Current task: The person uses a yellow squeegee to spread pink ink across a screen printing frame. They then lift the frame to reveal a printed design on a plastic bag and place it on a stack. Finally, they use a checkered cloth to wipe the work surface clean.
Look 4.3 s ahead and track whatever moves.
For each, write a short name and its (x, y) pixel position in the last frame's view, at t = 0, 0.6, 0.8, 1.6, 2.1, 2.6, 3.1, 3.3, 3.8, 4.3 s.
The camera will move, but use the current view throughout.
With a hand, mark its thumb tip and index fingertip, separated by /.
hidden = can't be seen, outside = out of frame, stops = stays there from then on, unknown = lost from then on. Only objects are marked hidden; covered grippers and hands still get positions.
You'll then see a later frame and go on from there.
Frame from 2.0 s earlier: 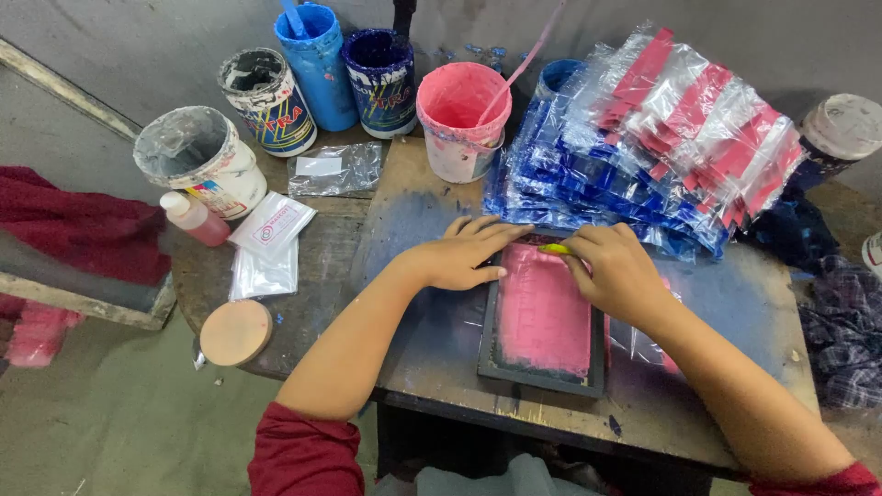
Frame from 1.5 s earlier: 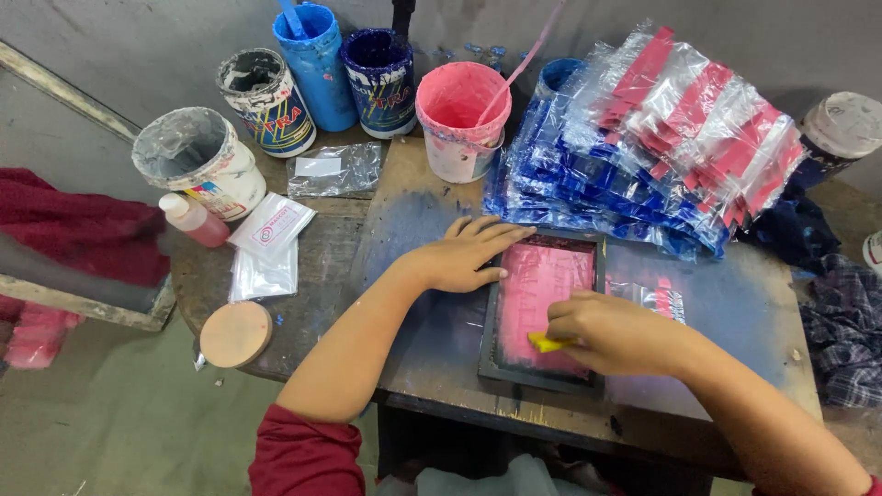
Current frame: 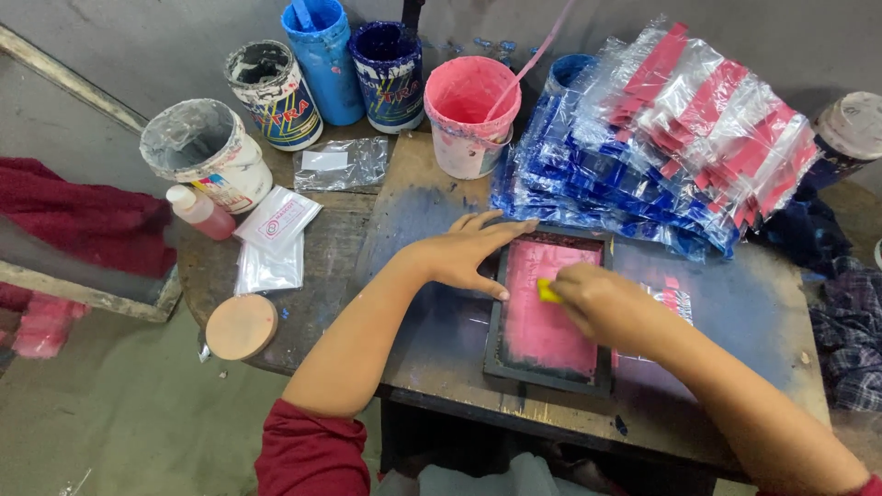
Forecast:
yellow squeegee: (549, 291) (567, 262) (560, 319) (569, 338) (568, 261) (562, 296) (558, 318) (563, 334) (550, 286) (561, 248)
right hand: (566, 308)/(554, 297) (576, 276)/(574, 269) (577, 330)/(563, 330) (584, 350)/(571, 346) (579, 272)/(575, 266) (580, 311)/(566, 304) (576, 330)/(558, 320) (577, 342)/(559, 340) (561, 296)/(552, 289) (569, 259)/(562, 248)

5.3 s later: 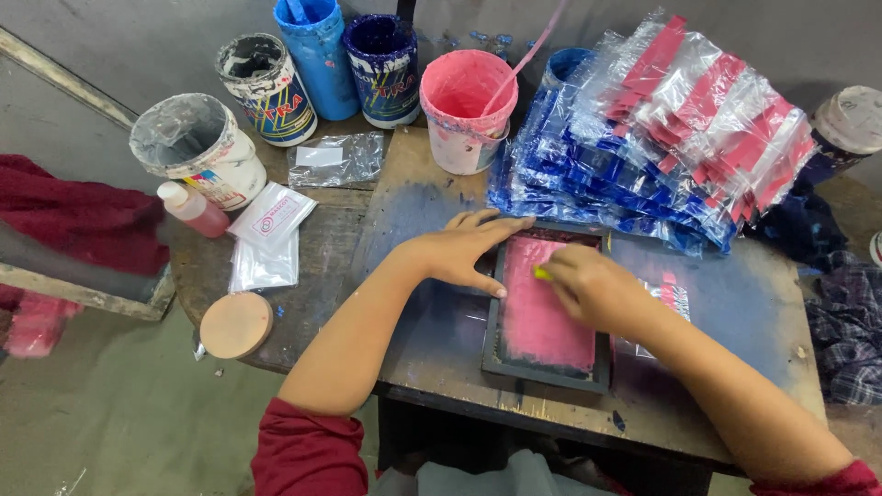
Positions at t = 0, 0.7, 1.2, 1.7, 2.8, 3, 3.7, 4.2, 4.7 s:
yellow squeegee: (543, 274) (535, 270) (556, 258) (561, 342) (595, 266) (584, 248) (615, 237) stops
left hand: (510, 301)/(529, 222) (510, 301)/(528, 220) (510, 302)/(530, 221) (509, 298)/(530, 221) (509, 301)/(534, 227) (509, 303)/(533, 223) (511, 251)/(477, 258) (512, 253)/(478, 266) (509, 250)/(479, 267)
right hand: (552, 284)/(544, 273) (548, 280)/(539, 273) (572, 269)/(564, 260) (575, 346)/(556, 345) (586, 263)/(572, 260) (580, 250)/(577, 231) (637, 260)/(643, 262) (637, 285)/(649, 282) (633, 290)/(641, 281)

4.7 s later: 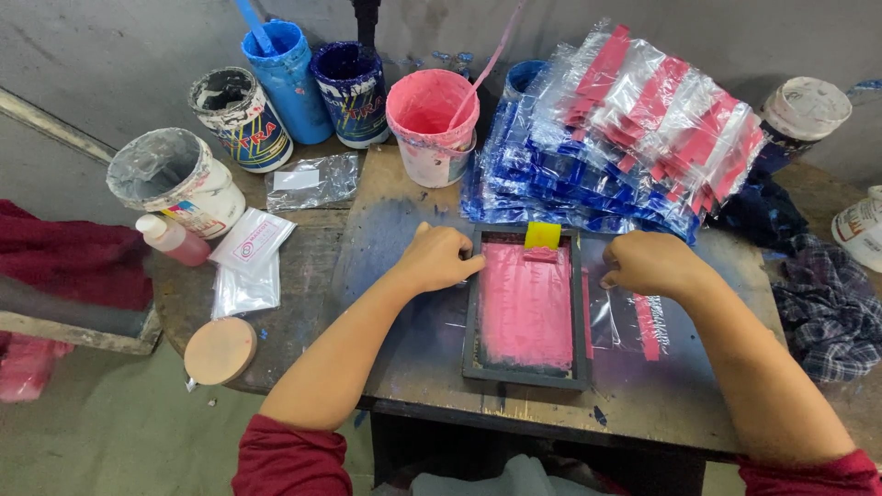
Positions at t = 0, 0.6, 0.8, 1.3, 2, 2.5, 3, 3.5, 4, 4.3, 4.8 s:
black screen printing frame with pink ink: (526, 306) (527, 304) (528, 304) (527, 302) (528, 298) (499, 285) (444, 274) (436, 267) (422, 240) (443, 264) (465, 288)
left hand: (485, 256)/(458, 274) (484, 257)/(458, 275) (485, 257)/(457, 273) (484, 256)/(459, 273) (480, 254)/(459, 272) (459, 238)/(436, 255) (413, 230)/(396, 240) (409, 226)/(390, 234) (379, 201)/(362, 216) (402, 216)/(381, 230) (426, 236)/(399, 256)
right hand: (608, 286)/(616, 276) (609, 285)/(614, 275) (608, 285)/(612, 272) (607, 285)/(613, 275) (608, 285)/(612, 278) (607, 284)/(612, 279) (616, 280)/(619, 277) (622, 251)/(606, 246) (525, 327)/(494, 314) (537, 300)/(525, 295) (559, 257)/(535, 247)

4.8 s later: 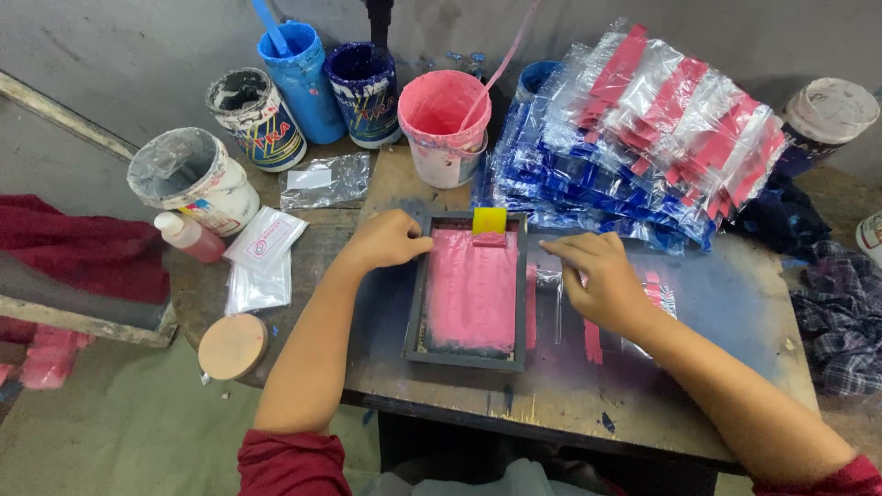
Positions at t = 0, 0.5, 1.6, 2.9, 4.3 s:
yellow squeegee: (489, 225) (489, 225) (489, 225) (489, 225) (462, 332)
left hand: (433, 238)/(406, 257) (444, 239)/(417, 258) (449, 242)/(423, 261) (470, 212)/(467, 208) (475, 215)/(468, 229)
right hand: (566, 262)/(542, 251) (557, 270)/(533, 260) (554, 278)/(535, 270) (551, 237)/(539, 229) (498, 338)/(496, 331)

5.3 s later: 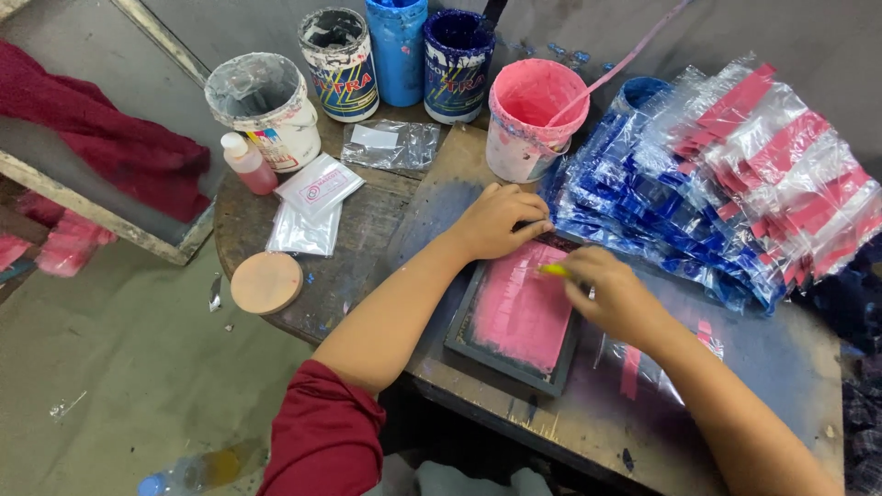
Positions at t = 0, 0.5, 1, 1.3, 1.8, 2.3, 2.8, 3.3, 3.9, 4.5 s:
yellow squeegee: (554, 270) (538, 339) (530, 300) (529, 322) (517, 330) (532, 294) (547, 276) (527, 344) (531, 264) (528, 290)
left hand: (550, 224)/(540, 230) (549, 226)/(541, 228) (551, 222)/(538, 229) (551, 222)/(537, 229) (550, 222)/(541, 228) (551, 222)/(540, 228) (549, 222)/(536, 230) (549, 223)/(539, 230) (536, 219)/(530, 224) (533, 222)/(527, 215)
right hand: (561, 285)/(556, 272) (550, 356)/(541, 346) (540, 323)/(534, 308) (544, 336)/(531, 330) (532, 349)/(520, 337) (541, 315)/(534, 302) (557, 293)/(552, 278) (538, 357)/(521, 347) (544, 276)/(533, 264) (542, 313)/(530, 299)

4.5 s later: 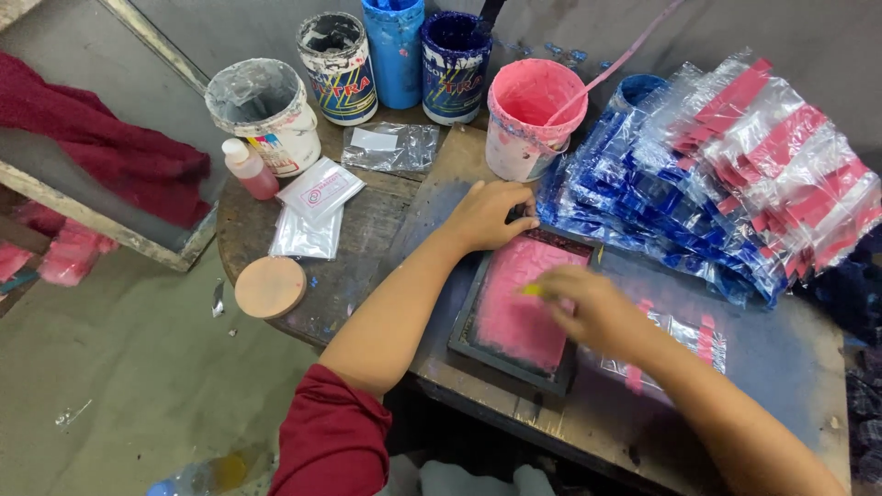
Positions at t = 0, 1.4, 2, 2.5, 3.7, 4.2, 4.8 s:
yellow squeegee: (532, 289) (535, 348) (531, 309) (549, 258) (526, 264) (523, 297) (500, 323)
right hand: (546, 311)/(534, 298) (553, 359)/(539, 354) (540, 328)/(537, 317) (554, 271)/(550, 258) (535, 279)/(528, 267) (533, 311)/(523, 303) (525, 331)/(501, 318)

